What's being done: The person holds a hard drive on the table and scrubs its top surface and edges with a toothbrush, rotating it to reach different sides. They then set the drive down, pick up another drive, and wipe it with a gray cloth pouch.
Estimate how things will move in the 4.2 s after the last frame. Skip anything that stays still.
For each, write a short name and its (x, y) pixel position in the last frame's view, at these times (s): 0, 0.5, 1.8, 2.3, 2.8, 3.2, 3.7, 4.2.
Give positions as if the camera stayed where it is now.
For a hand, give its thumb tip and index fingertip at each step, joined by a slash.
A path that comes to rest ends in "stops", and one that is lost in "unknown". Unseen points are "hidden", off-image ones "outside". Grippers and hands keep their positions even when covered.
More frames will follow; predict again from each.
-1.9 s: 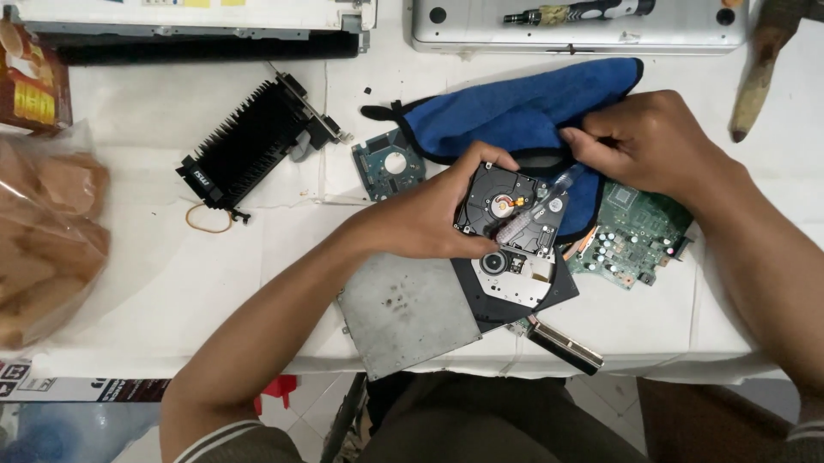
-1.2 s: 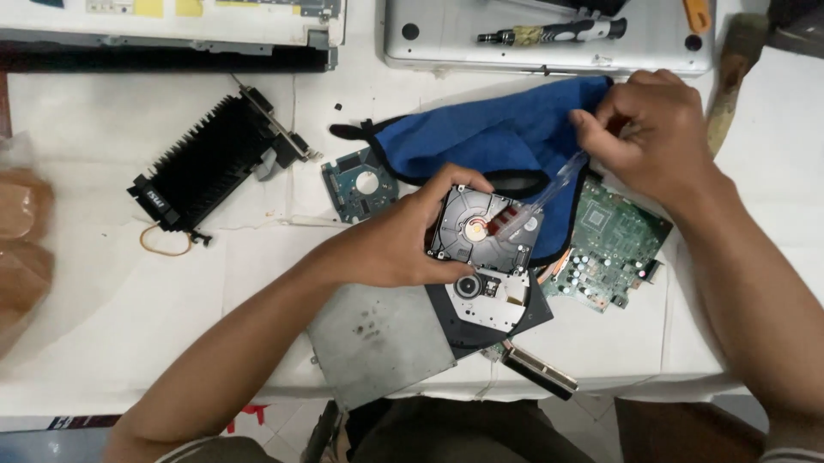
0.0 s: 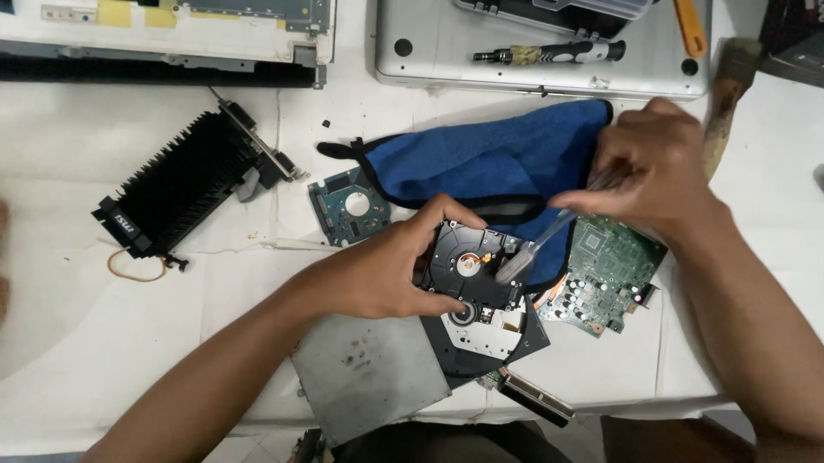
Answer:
clear toothbrush with orange handle: (572, 211) (568, 224) (560, 230) (574, 213) (552, 240) (559, 226) (568, 198) (558, 201)
right hand: (555, 200)/(609, 184) (550, 211)/(596, 190) (535, 217)/(587, 197) (561, 179)/(621, 179) (529, 226)/(583, 208) (545, 206)/(591, 190) (567, 159)/(613, 169) (552, 167)/(599, 173)

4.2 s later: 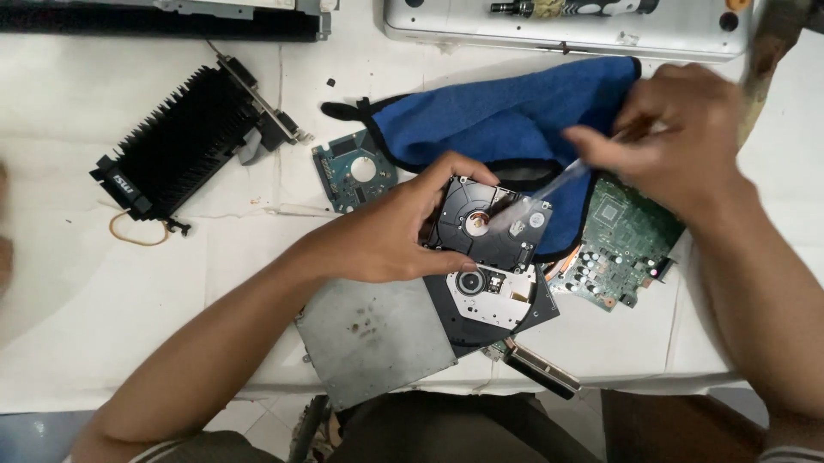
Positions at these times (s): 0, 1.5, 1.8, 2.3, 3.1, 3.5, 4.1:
black hard drive with silver labeled lid: (489, 224) (434, 112) (402, 125) (393, 92) (345, 143) (352, 164) (371, 183)
clear toothbrush with orange handle: (575, 168) (613, 74) (600, 92) (587, 103) (579, 104) stops
left hand: (475, 272)/(491, 190) (399, 142)/(423, 78) (336, 105)/(390, 115) (347, 81)/(361, 107) (317, 103)/(342, 90) (326, 124)/(362, 111) (344, 155)/(364, 160)
right hand: (571, 131)/(620, 139) (647, 22)/(653, 78) (623, 42)/(642, 101) (606, 58)/(623, 102) (596, 57)/(623, 111) (590, 56)/(611, 103) (593, 57)/(610, 106)

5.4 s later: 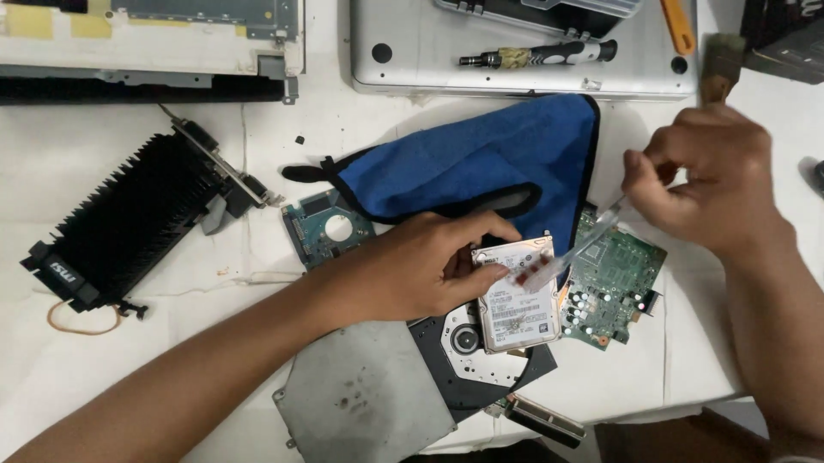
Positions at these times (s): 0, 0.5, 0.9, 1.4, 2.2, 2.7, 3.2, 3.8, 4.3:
black hard drive with silver labeled lid: (516, 293) (524, 293) (524, 308) (524, 315) (528, 311) (526, 237) stops
clear toothbrush with orange handle: (608, 220) (597, 233) (607, 205) (569, 250) (594, 215) (593, 200) (585, 192) (580, 201) (599, 181)
left hand: (502, 279)/(519, 245) (507, 280)/(527, 243) (500, 345)/(541, 239) (496, 357)/(540, 241) (482, 345)/(519, 257) (492, 288)/(503, 194) stops
right hand: (628, 152)/(639, 179) (599, 175)/(621, 195) (625, 151)/(665, 184) (567, 203)/(601, 224) (594, 155)/(613, 193) (625, 134)/(652, 185) (599, 136)/(618, 168) (588, 147)/(623, 183) (606, 132)/(621, 152)

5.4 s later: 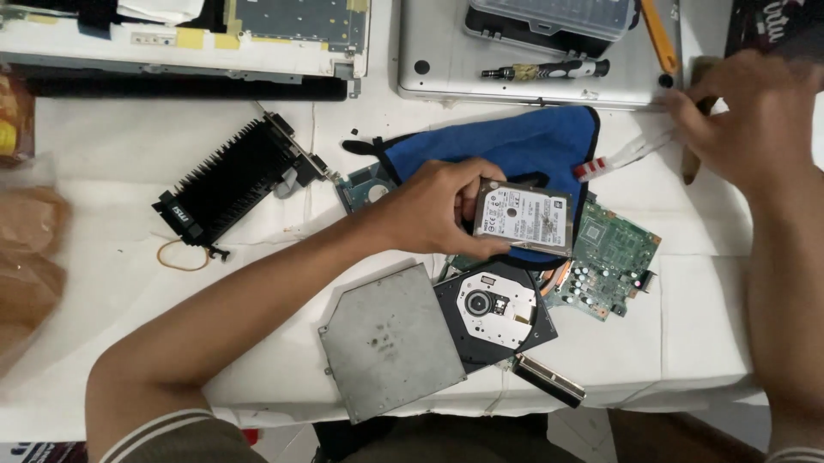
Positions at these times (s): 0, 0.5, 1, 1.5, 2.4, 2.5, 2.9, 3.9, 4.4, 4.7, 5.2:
black hard drive with silver labeled lid: (524, 216) (509, 168) (502, 179) (476, 224) (478, 176) (490, 166) (492, 172) (486, 172) stops
clear toothbrush with orange handle: (648, 143) (670, 171) stops
blue and gray cloth with black trim: (509, 150) (508, 184) (519, 152) (441, 166) (437, 141) (438, 139) (438, 140) (460, 151) stops
left hand: (496, 255)/(504, 190) (468, 190)/(485, 161) (474, 214)/(481, 162) (477, 241)/(473, 178) (462, 186)/(468, 162) (460, 178)/(464, 158) (448, 176)/(464, 153) outside outside (512, 361)/(544, 366) (418, 174)/(464, 155)
right hand: (662, 92)/(698, 98) (564, 185)/(577, 166) (602, 85)/(595, 88) (493, 232)/(484, 219) (494, 190)/(500, 171) (492, 178)/(507, 164) (493, 181)/(520, 127) outside/(547, 451) outside/(504, 457) outside/(493, 454) (600, 179)/(556, 201)

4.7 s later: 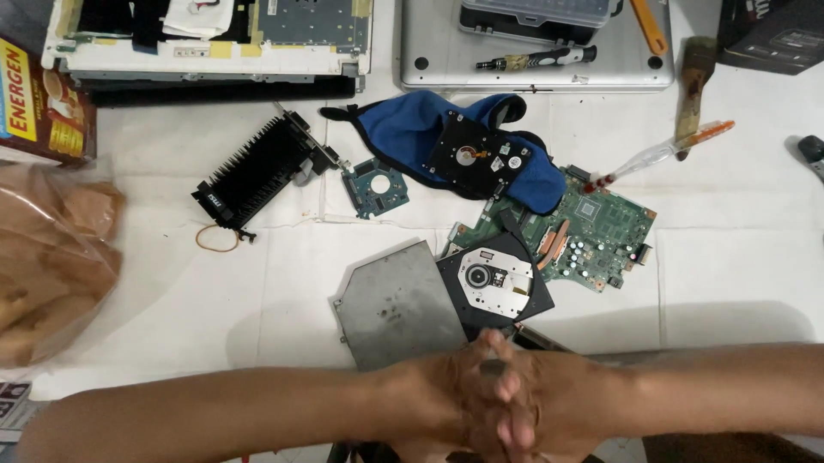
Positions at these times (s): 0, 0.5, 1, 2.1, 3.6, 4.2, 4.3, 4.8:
black hard drive with silver labeled lid: (478, 157) (478, 157) (478, 157) (515, 211) (453, 176) (448, 182) stops
blue and gray cloth with black trim: (456, 139) (456, 139) (456, 139) (476, 161) (469, 139) stops
left hand: (513, 337)/(540, 337) (414, 154)/(451, 133) (401, 159)/(422, 162) (476, 219)/(479, 201) (456, 189)/(464, 157) (452, 178)/(460, 144) (451, 179)/(465, 156) (451, 184)/(462, 161)
right hand: outside/(497, 427) (586, 155)/(542, 176) (577, 159)/(556, 174) (515, 219)/(535, 209) (508, 195)/(491, 194) (518, 194)/(498, 197) (518, 193)/(498, 199) (511, 194)/(485, 191)

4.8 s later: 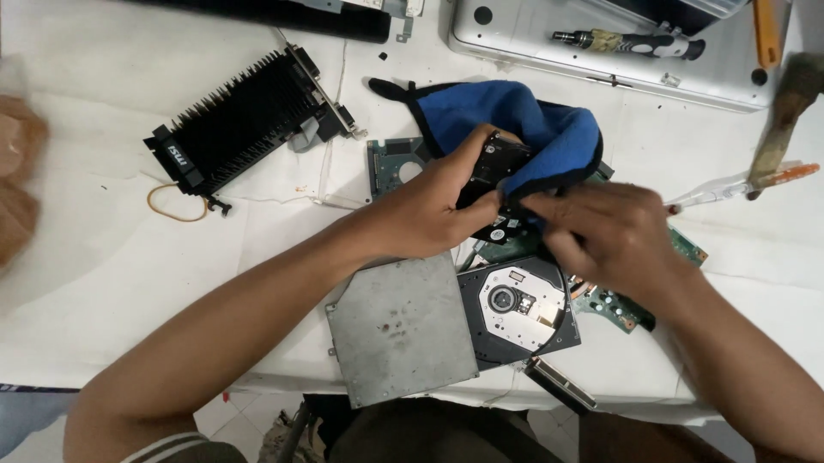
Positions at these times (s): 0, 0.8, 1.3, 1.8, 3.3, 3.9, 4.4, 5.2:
black hard drive with silver labeled lid: (500, 186) (502, 196) (520, 185) (509, 154) (507, 166) stops
blue and gray cloth with black trim: (525, 129) (526, 132) (542, 133) (556, 129) (557, 124) stops
left hand: (507, 194)/(524, 164) (510, 244)/(528, 149) (512, 230)/(521, 148) (504, 204)/(490, 110) (498, 209)/(520, 171) (501, 204)/(503, 128) (505, 204)/(499, 121) (506, 211)/(501, 125)
right hand: (562, 209)/(531, 198) (555, 224)/(519, 199) (589, 202)/(566, 175) (587, 203)/(556, 185) (595, 206)/(562, 192) (585, 206)/(557, 194) (592, 199)/(562, 186) (595, 199)/(563, 174)

